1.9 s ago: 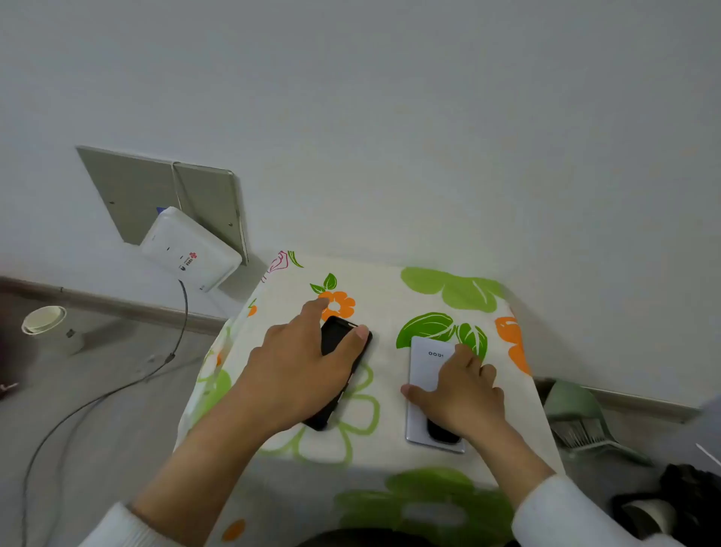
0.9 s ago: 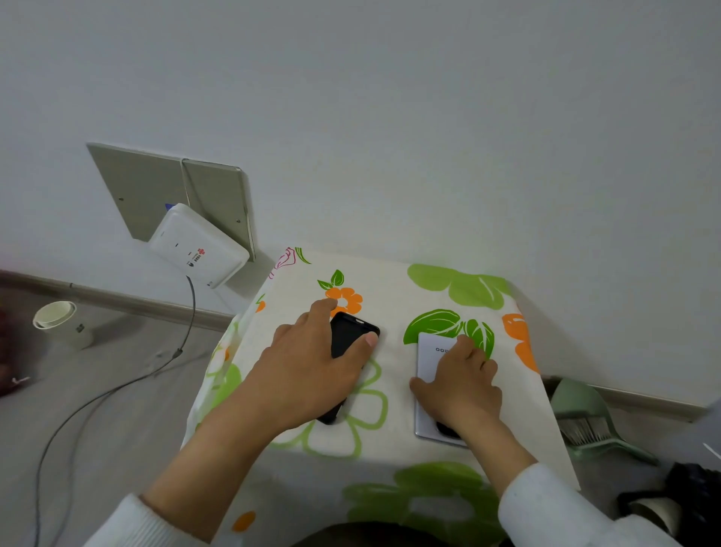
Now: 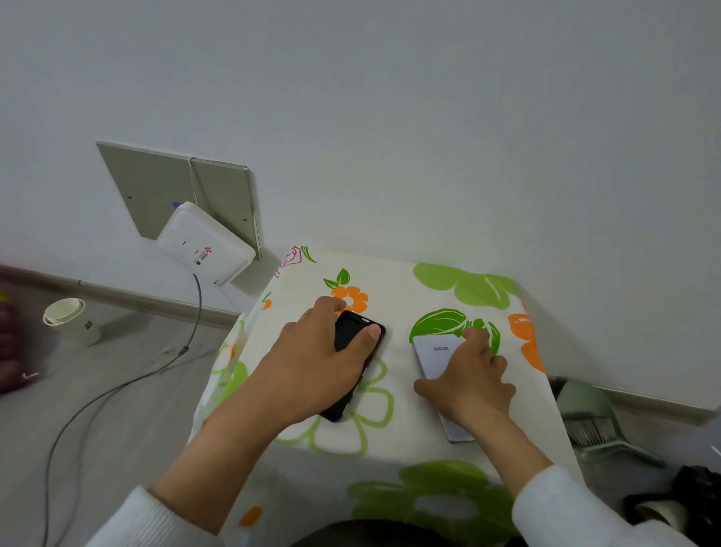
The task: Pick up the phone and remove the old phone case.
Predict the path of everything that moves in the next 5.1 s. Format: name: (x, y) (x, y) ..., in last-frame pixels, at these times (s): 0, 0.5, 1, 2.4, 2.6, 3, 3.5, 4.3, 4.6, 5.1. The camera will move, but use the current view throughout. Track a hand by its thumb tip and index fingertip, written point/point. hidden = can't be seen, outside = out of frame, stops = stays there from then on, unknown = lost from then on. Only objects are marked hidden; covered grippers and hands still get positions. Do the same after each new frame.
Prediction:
pale lavender smartphone: (446, 386) (436, 371) (418, 345) (345, 323) (316, 313) (281, 303) (259, 301) (257, 298) (268, 295) (288, 299)
navy phone case with cream stripes: (349, 364) (349, 364) (349, 364) (349, 364) (349, 364) (349, 364) (341, 363) (353, 355) (376, 333) (427, 320)
left hand: (372, 321)/(346, 296) (369, 309)/(360, 311) (341, 281)/(368, 315) (287, 267)/(349, 290) (254, 263)/(312, 277) (212, 261)/(274, 267) (187, 264)/(252, 268) (187, 262)/(250, 268) (197, 259)/(260, 265) (218, 261)/(280, 265)
right hand: (415, 383)/(464, 341) (406, 371)/(451, 322) (394, 366)/(430, 287) (364, 381)/(403, 277) (355, 401)/(392, 297) (332, 402)/(354, 347) (302, 413)/(320, 384) (324, 400)/(335, 398) (365, 371)/(374, 367) (437, 329)/(439, 318)

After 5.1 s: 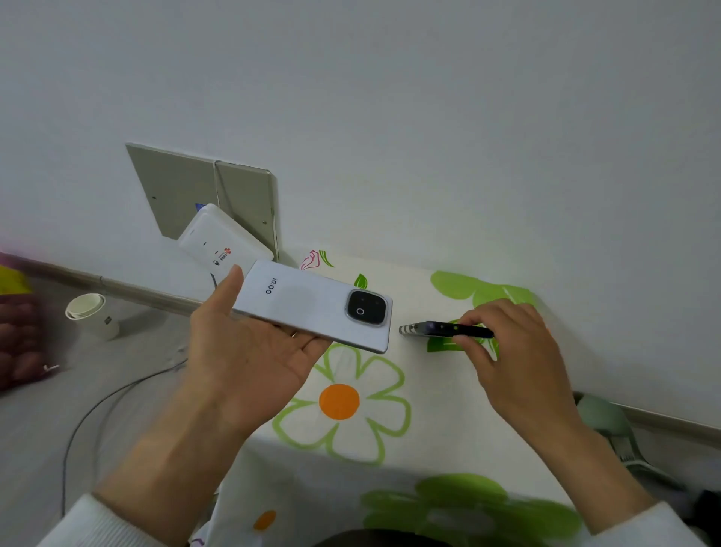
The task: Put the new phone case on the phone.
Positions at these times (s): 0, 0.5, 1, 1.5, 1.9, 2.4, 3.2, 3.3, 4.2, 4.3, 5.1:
pale lavender smartphone: (314, 306) (334, 312) (337, 314) (343, 317) (355, 314) (370, 322) (370, 316) (371, 317) (367, 314) (366, 315) (361, 324)
navy phone case with cream stripes: (446, 329) (484, 347) (513, 322) (506, 297) (446, 296) (398, 304) (374, 310) (373, 311) (368, 311) (367, 312) (361, 321)
left hand: (248, 266)/(306, 271) (267, 268)/(324, 275) (271, 269)/(330, 280) (280, 272)/(341, 284) (288, 272)/(355, 283) (311, 274)/(371, 283) (337, 285)/(370, 282) (337, 287)/(368, 284) (319, 286)/(365, 289) (319, 286)/(363, 290) (316, 293)/(360, 306)
right hand: (459, 340)/(462, 330) (521, 318)/(521, 307) (585, 299)/(583, 293) (589, 290)/(588, 290) (512, 305)/(510, 313) (467, 313)/(466, 325) (445, 316)/(442, 336) (444, 316)/(442, 336) (442, 309)/(417, 368) (436, 312)/(422, 373) (425, 322)/(436, 378)

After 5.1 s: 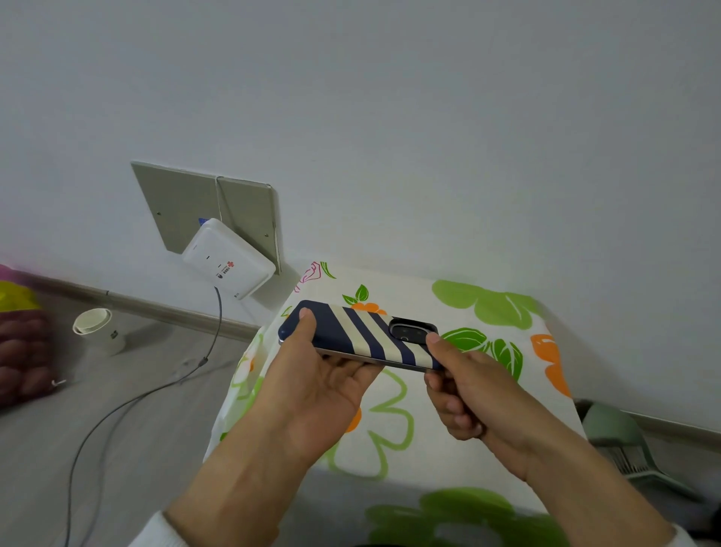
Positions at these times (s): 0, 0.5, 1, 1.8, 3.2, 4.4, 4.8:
pale lavender smartphone: (359, 337) (361, 340) (374, 337) (429, 316) (414, 324) (409, 321) (413, 317)
navy phone case with cream stripes: (360, 334) (362, 337) (375, 334) (430, 311) (414, 321) (409, 320) (413, 316)
left hand: (314, 307)/(358, 318) (315, 307)/(360, 319) (324, 305)/(373, 317) (315, 275)/(341, 325) (335, 302)/(325, 344) (332, 301)/(329, 345) (331, 295)/(313, 346)
right hand: (424, 334)/(436, 391) (423, 337)/(438, 386) (435, 330)/(449, 376) (497, 313)/(520, 357) (478, 320)/(505, 365) (474, 320)/(490, 375) (488, 319)/(493, 369)

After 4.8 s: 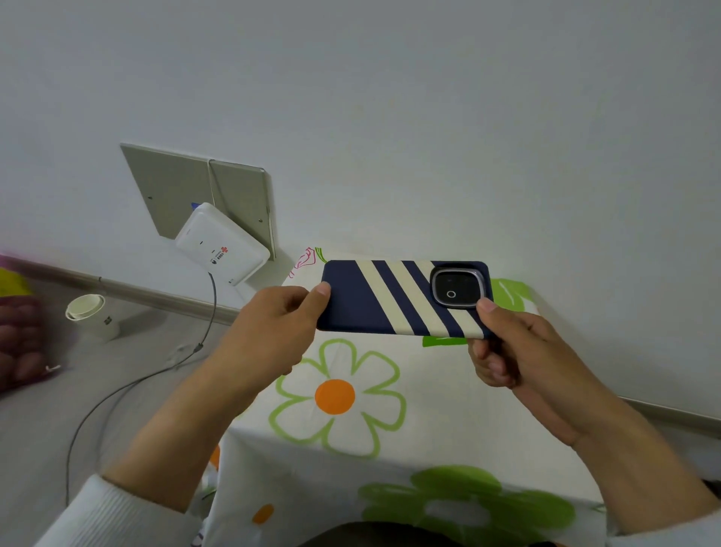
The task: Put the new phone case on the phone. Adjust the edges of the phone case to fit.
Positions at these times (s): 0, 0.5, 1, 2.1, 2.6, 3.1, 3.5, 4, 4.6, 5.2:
pale lavender smartphone: (406, 299) (400, 308) (414, 313) (425, 321) (425, 324) (426, 321) (422, 306) (415, 304) stops
navy phone case with cream stripes: (406, 298) (400, 308) (414, 313) (424, 324) (424, 327) (425, 322) (421, 307) (414, 305) stops
left hand: (324, 277)/(306, 328) (305, 268)/(322, 288) (324, 281)/(335, 288) (352, 315)/(347, 295) (354, 319)/(350, 302) (349, 317)/(347, 304) (345, 301)/(342, 288) (339, 298)/(335, 282) stops
right hand: (480, 301)/(483, 350) (486, 308)/(471, 355) (494, 325)/(476, 360) (480, 348)/(477, 377) (484, 351)/(472, 370) (477, 345)/(473, 345) (482, 326)/(480, 311) (484, 326)/(493, 305) (484, 333)/(491, 315) (478, 329)/(497, 324)

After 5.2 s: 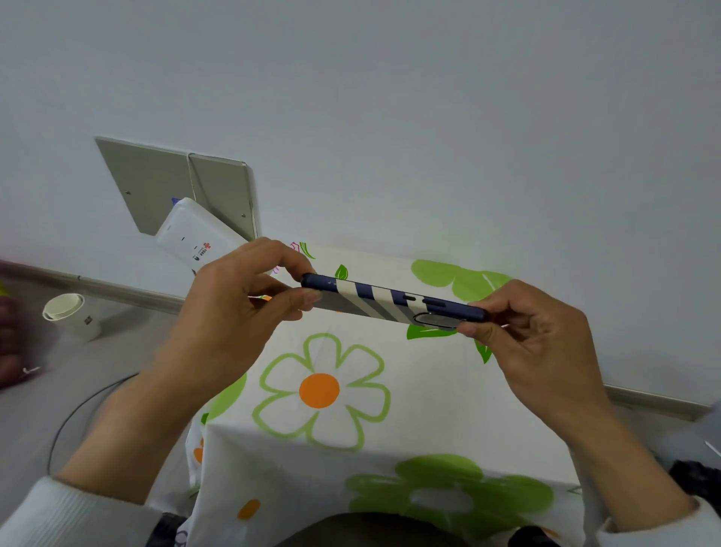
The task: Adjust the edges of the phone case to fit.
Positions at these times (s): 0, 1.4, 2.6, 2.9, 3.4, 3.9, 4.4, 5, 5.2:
pale lavender smartphone: (392, 301) (367, 311) (363, 298) (363, 295) (364, 294) (362, 287) (365, 286) (371, 291) (374, 298)
navy phone case with cream stripes: (392, 302) (367, 313) (363, 317) (362, 318) (363, 321) (360, 323) (362, 326) (367, 332) (371, 338)
left hand: (313, 291)/(314, 280) (373, 297)/(313, 277) (296, 266)/(300, 254) (286, 265)/(290, 254) (279, 274)/(279, 253) (281, 276)/(277, 242) (287, 279)/(290, 234) (292, 284)/(296, 234) (295, 278)/(305, 238)
right hand: (456, 319)/(473, 314) (428, 333)/(446, 333) (431, 334)/(444, 310) (429, 335)/(440, 302) (426, 340)/(445, 275) (421, 348)/(435, 275) (425, 341)/(443, 275) (456, 307)/(444, 281) (460, 302)/(444, 286)

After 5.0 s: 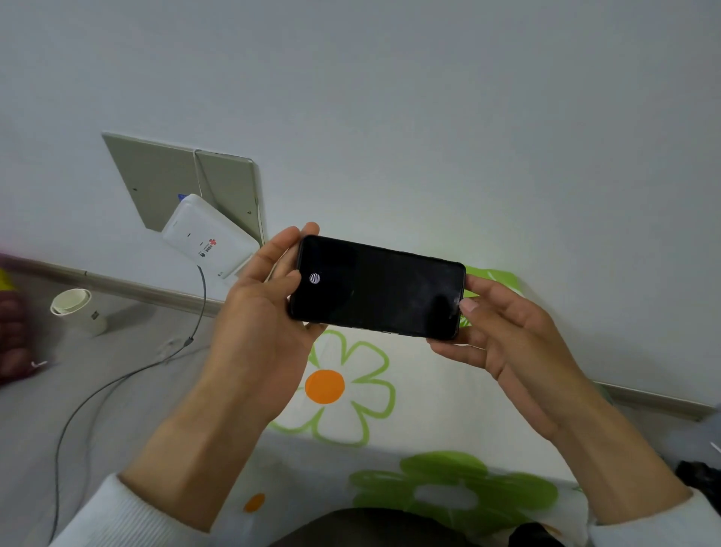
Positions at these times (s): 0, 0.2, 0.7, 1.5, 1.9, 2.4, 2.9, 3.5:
pale lavender smartphone: (377, 288) (380, 295) (388, 318) (394, 341) (400, 359) (402, 387) (397, 389) (392, 388)
navy phone case with cream stripes: (374, 328) (378, 334) (390, 285) (399, 311) (401, 334) (402, 384) (397, 388) (392, 387)
left hand: (299, 280)/(304, 230) (302, 274)/(312, 235) (317, 266)/(353, 278) (358, 294)/(377, 302) (364, 332)/(377, 344) (363, 398)/(381, 363) (358, 417)/(380, 363) (349, 413)/(373, 354)
right hand: (463, 304)/(451, 278) (467, 299)/(451, 283) (473, 293)/(450, 298) (458, 309)/(447, 322) (450, 342)/(445, 346) (449, 402)/(424, 362) (426, 426)/(410, 367) (401, 422)/(397, 364)

